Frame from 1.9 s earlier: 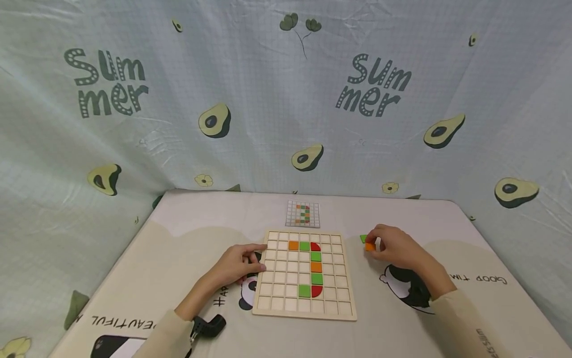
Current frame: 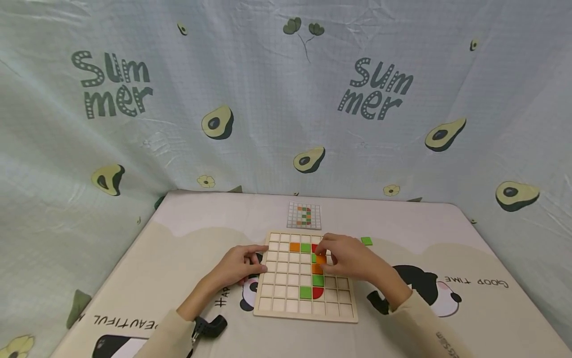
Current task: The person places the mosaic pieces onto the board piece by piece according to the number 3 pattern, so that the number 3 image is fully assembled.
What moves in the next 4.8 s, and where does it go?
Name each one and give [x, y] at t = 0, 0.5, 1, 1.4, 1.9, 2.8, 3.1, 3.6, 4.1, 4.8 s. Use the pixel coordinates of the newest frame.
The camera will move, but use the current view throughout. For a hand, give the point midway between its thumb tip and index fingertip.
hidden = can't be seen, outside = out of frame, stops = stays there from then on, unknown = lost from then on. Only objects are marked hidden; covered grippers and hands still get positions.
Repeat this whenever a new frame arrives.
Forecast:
orange square tile: [321, 261] [308, 270] [296, 280] [293, 284] [292, 287] [292, 290] stops
right hand: [315, 262] [302, 273] [290, 282] [287, 287] [286, 289] [285, 293] stops

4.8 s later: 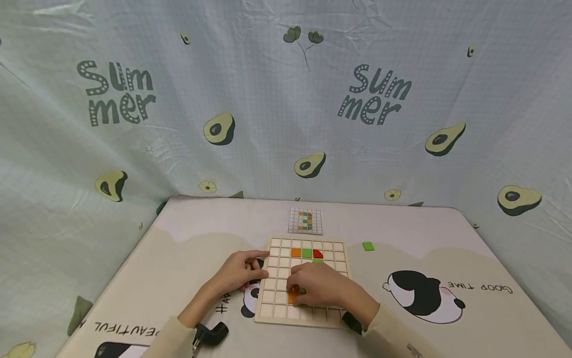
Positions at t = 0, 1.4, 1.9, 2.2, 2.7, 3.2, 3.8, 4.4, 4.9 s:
right hand: [287, 301] [298, 287] [316, 268] [328, 258] [344, 246] [356, 241] [364, 245] stops

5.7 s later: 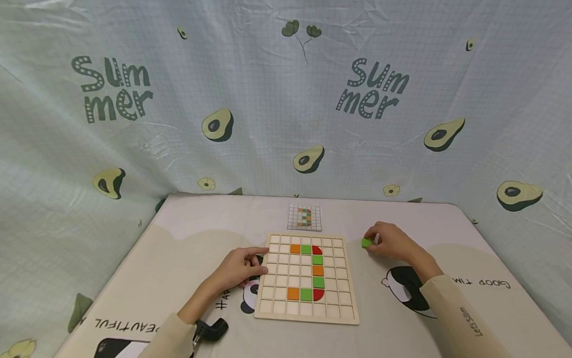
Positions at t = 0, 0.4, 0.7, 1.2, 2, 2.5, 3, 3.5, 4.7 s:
green square tile: [366, 243] [365, 242] [358, 240] [348, 242] [327, 246] [318, 247] [312, 248] [307, 255] [305, 269]
right hand: [362, 244] [360, 244] [354, 243] [342, 245] [322, 251] [314, 251] [308, 252] [303, 258] [300, 272]

